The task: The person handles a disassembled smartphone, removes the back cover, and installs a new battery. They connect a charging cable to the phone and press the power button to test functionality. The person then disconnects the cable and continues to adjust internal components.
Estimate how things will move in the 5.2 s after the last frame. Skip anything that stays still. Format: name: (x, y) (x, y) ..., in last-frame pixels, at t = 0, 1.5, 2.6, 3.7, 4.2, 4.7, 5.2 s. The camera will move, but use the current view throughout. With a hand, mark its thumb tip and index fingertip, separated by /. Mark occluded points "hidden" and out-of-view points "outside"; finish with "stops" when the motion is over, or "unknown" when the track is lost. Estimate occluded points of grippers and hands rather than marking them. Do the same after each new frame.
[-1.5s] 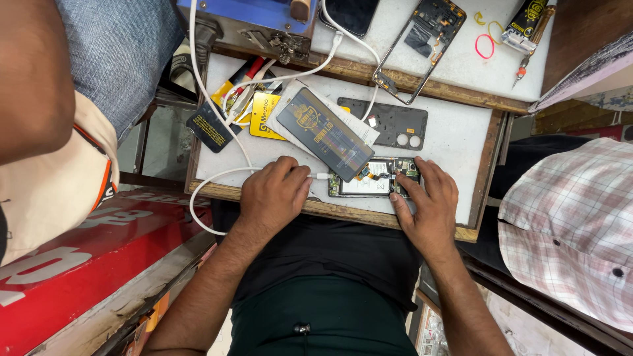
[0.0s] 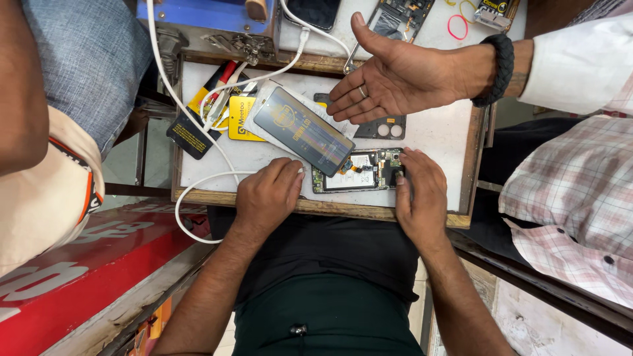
right hand: (402, 179)/(402, 156) (405, 203)/(414, 166) (386, 205)/(384, 186) (385, 186)/(385, 169) (384, 185)/(384, 167) (390, 184)/(398, 155) (383, 184)/(397, 151)

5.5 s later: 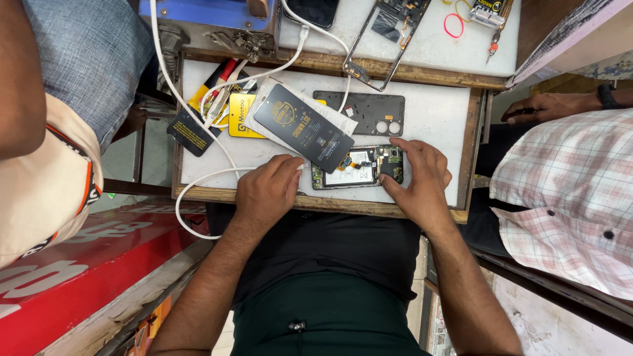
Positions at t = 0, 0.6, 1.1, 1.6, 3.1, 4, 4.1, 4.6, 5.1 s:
left hand: (298, 172)/(298, 160) (298, 172)/(299, 160) (298, 172)/(299, 160) (298, 172)/(299, 160) (301, 178)/(304, 168) (306, 184)/(303, 180) (306, 185)/(304, 181) (311, 185)/(308, 181) (311, 183)/(310, 178)
right hand: (381, 181)/(393, 143) (380, 181)/(394, 141) (381, 181)/(392, 143) (380, 183)/(389, 141) (388, 184)/(388, 162) stops

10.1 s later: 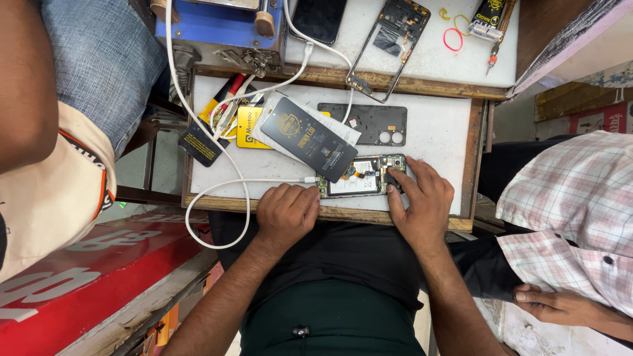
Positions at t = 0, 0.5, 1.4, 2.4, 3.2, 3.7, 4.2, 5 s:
left hand: (316, 193)/(315, 188) (316, 194)/(314, 188) (316, 194)/(315, 188) (316, 194)/(314, 189) outside unknown
right hand: (391, 187)/(394, 171) (391, 188)/(394, 171) (392, 187)/(395, 169) (386, 185)/(386, 171) (379, 197)/(380, 174) (379, 194)/(381, 172) (378, 196)/(383, 171) (392, 177)/(374, 150)

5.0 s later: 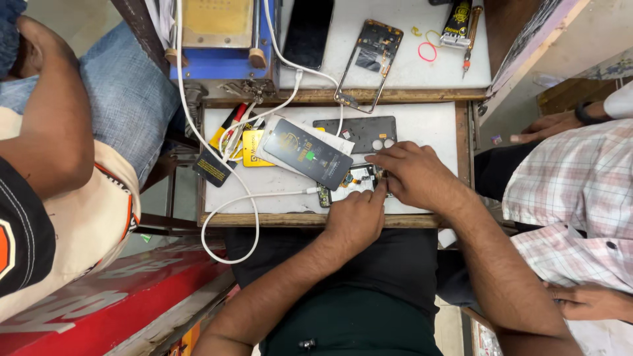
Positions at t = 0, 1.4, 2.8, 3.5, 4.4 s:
right hand: (390, 182)/(370, 158) (362, 165)/(361, 165) stops

